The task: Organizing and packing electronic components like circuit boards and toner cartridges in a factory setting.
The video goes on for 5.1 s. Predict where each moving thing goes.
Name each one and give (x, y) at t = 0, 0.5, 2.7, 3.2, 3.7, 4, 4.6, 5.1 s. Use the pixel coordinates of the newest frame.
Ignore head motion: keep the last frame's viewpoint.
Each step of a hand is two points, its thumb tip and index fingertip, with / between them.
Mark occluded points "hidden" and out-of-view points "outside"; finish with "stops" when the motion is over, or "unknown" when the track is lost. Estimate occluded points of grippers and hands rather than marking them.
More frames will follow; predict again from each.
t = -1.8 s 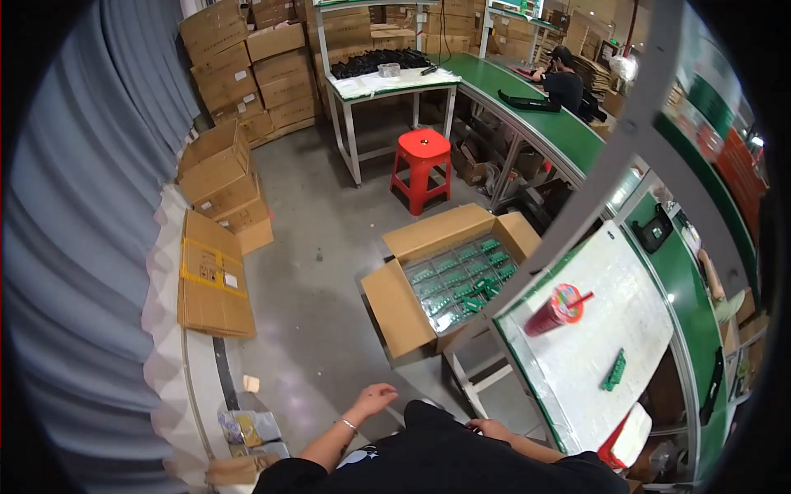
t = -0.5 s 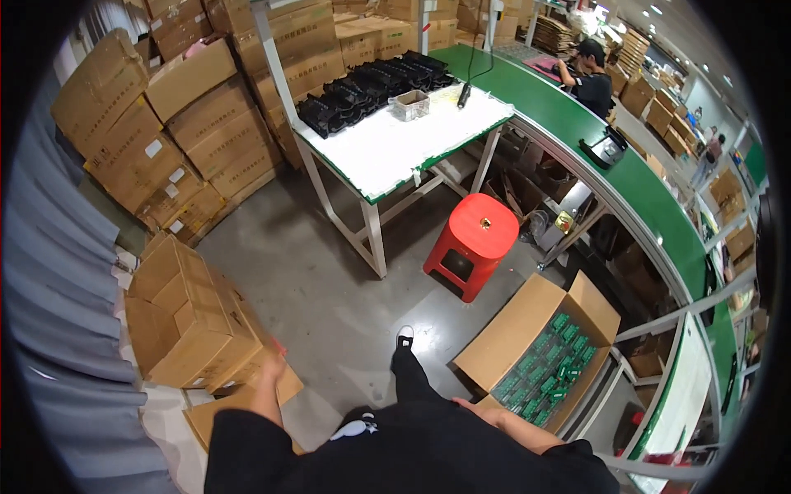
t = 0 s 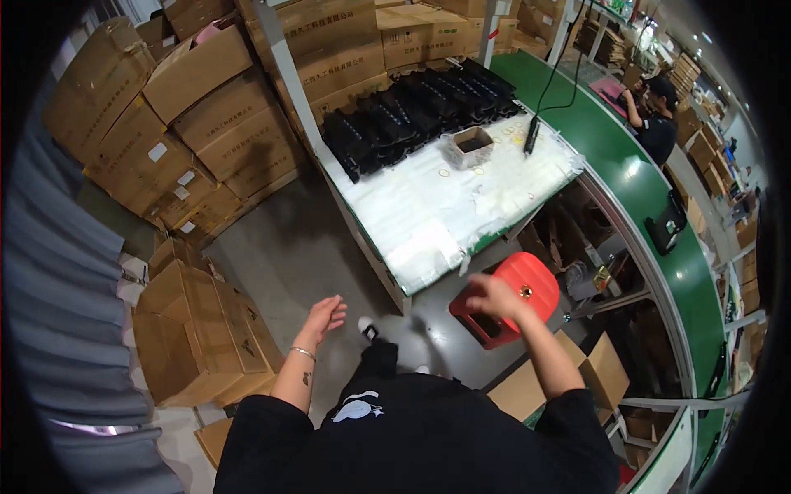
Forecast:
black plastic panel: hidden (398, 101) (428, 146) stops
black plastic panel: hidden hidden (374, 129) (374, 129) (374, 129) (378, 132) (455, 208) (462, 201)
black plastic panel: hidden (346, 157) hidden (332, 160) stops
left hand: (339, 295)/(343, 298) (338, 146)/(334, 159) (350, 141)/(316, 138) (346, 147)/(320, 145) (344, 148)/(323, 142) (341, 154)/(320, 150) (336, 140)/(336, 149) (336, 146)/(336, 150)
right hand: (470, 305)/(468, 281) (414, 128)/(421, 121) (476, 210)/(477, 209) (482, 213)/(484, 212) (418, 146)/(420, 143) (391, 133)/(396, 133) (480, 214)/(481, 214) (428, 173)/(428, 170)

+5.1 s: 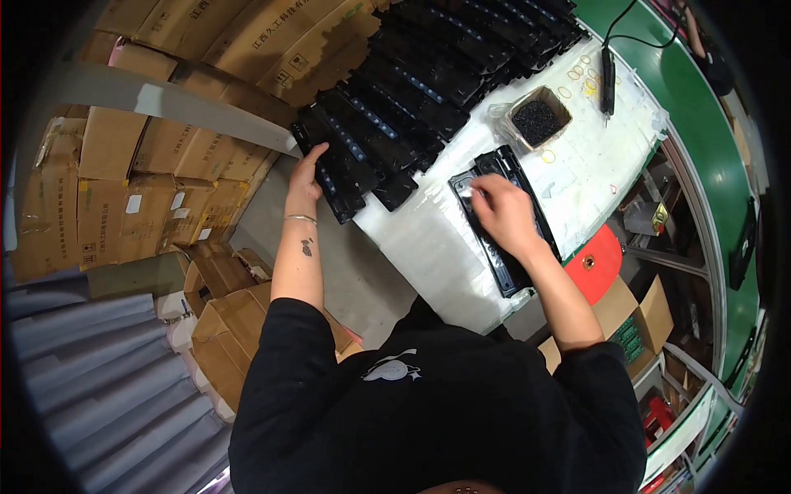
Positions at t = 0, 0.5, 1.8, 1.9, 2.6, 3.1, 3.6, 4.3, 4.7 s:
black plastic panel: (362, 148) (366, 160) (524, 207) stops
black plastic panel: hidden hidden (362, 174) (376, 189) (484, 229) (486, 209) stops
black plastic panel: (328, 167) (345, 189) (338, 213) (353, 220) (454, 235) (449, 258) (367, 190) (356, 177) (341, 179)
left hand: (327, 144)/(328, 142) (339, 161)/(341, 158) (330, 191)/(343, 183) (345, 204)/(358, 196) (463, 221)/(461, 215) (470, 262)/(464, 241) (359, 169)/(359, 172) (336, 166)/(350, 164) (323, 166)/(339, 162)
right hand: (477, 191)/(475, 183) (376, 151)/(383, 142) (355, 190)/(366, 154) (367, 195)/(379, 159) (494, 237)/(504, 208) (483, 254)/(472, 216) (431, 167)/(436, 138) (365, 184)/(377, 167) (356, 183)/(364, 161)

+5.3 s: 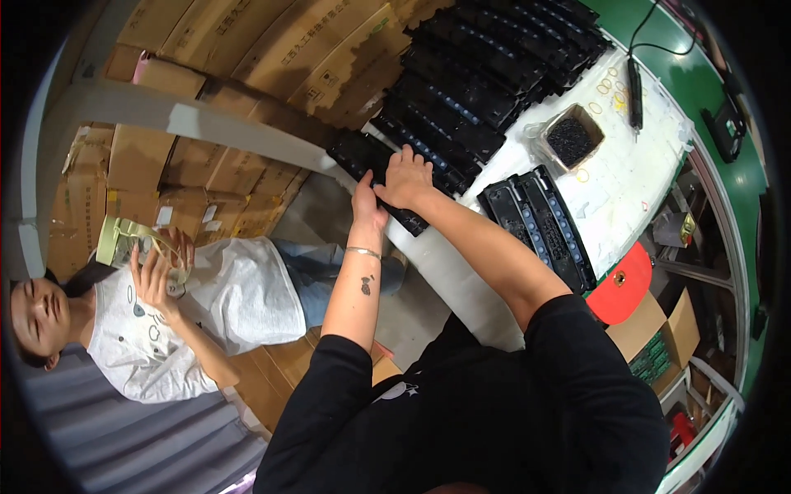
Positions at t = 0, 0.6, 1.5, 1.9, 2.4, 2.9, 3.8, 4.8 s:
black plastic panel: (377, 182) (381, 186) (382, 215) (391, 208) (363, 229) (469, 134) (507, 174) (492, 218)
black plastic panel: (426, 148) (426, 148) (426, 148) (408, 164) (392, 193) (552, 220) (551, 234) (539, 258)
left hand: (370, 169)/(381, 166) (373, 171)/(396, 169) (373, 197)/(386, 197) (382, 200)/(390, 197) (353, 221)/(367, 206) (438, 194)/(447, 175) (485, 194)/(500, 201) (487, 228)/(500, 222)
right hand: (379, 187)/(401, 158) (378, 196)/(402, 169) (397, 193)/(409, 164) (416, 173)/(428, 153) (397, 196)/(402, 180) (540, 222)/(544, 203) (555, 228)/(566, 214) (542, 244)/(549, 243)

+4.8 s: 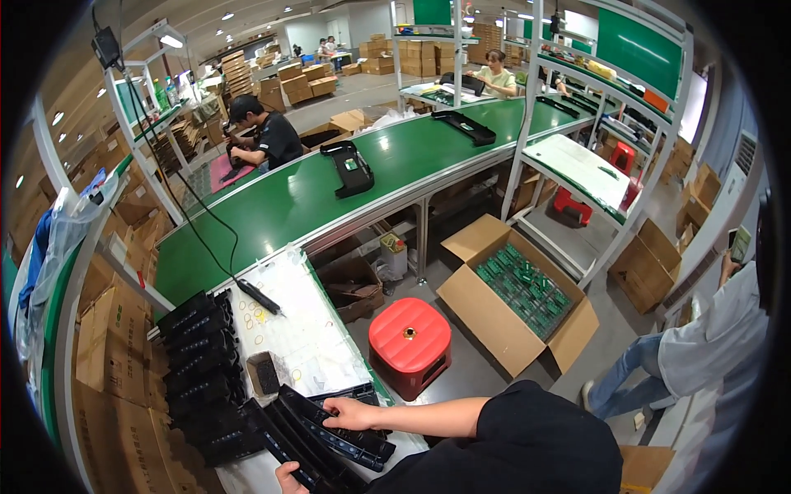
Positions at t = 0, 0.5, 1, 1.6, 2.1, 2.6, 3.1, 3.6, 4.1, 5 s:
stack of black plastic panels: hidden hidden hidden hidden hidden hidden hidden hidden (332, 444) (384, 415)
black plastic panel: (294, 454) (327, 481) (371, 470) (343, 489) outside outside (336, 475) (329, 467) hidden hidden
black plastic panel: (336, 429) (358, 486) (402, 457) (396, 450) (387, 462) (388, 457) (323, 407) (328, 406) hidden hidden
left hand: (295, 461)/(303, 449) outside/(329, 477) (374, 475)/(390, 455) outside/(340, 477) outside outside (338, 485)/(342, 469) (316, 476)/(299, 475) (326, 465)/(330, 461) (342, 436)/(355, 425)
right hand: (324, 425)/(328, 418) (352, 472)/(344, 454) (404, 468)/(397, 464) (417, 463)/(413, 465) (386, 465)/(369, 453) (387, 454)/(377, 434) (311, 406)/(309, 400) (314, 404)/(318, 388) (313, 424)/(320, 417) (393, 392)/(382, 383)

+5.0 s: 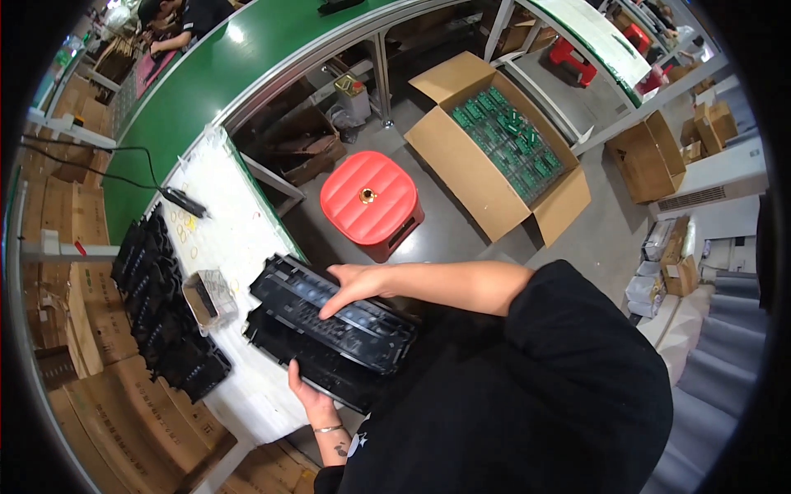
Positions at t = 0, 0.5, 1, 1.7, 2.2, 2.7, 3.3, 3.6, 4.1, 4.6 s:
stack of black plastic panels: (328, 331) (433, 114) (522, 22) outside (551, 5) (551, 6) outside stops
left hand: (289, 359)/(303, 338) (381, 137)/(391, 135) (481, 18)/(490, 26) outside outside/(541, 3) outside (529, 12)/(542, 1) (528, 9)/(541, 3) (526, 5)/outside (525, 4)/outside
right hand: (326, 314)/(320, 291) (446, 106)/(429, 100) (535, 24)/(525, 27) (565, 5)/(560, 10) (568, 10)/(563, 14) (572, 18)/(566, 21) (566, 11)/(564, 15) (565, 14)/(567, 20) (562, 12)/(571, 21) (556, 12)/(574, 22)

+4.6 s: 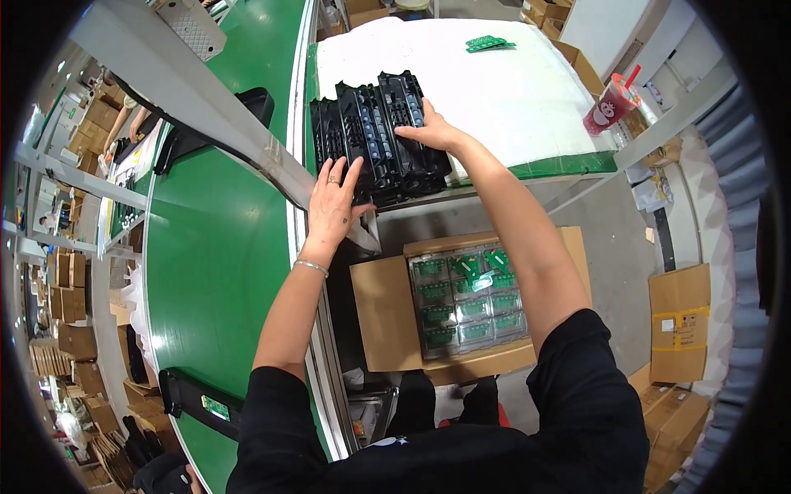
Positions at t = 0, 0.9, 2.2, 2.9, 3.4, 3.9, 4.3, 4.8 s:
left hand: (370, 206)/(363, 158) (347, 215)/(344, 183) (501, 452)/(487, 450) (522, 475)/(514, 476) outside outside outside outside
right hand: (397, 132)/(421, 101) (402, 130)/(432, 100) (566, 354)/(565, 347) (494, 340)/(491, 343) (461, 421)/(459, 418) outside outside outside

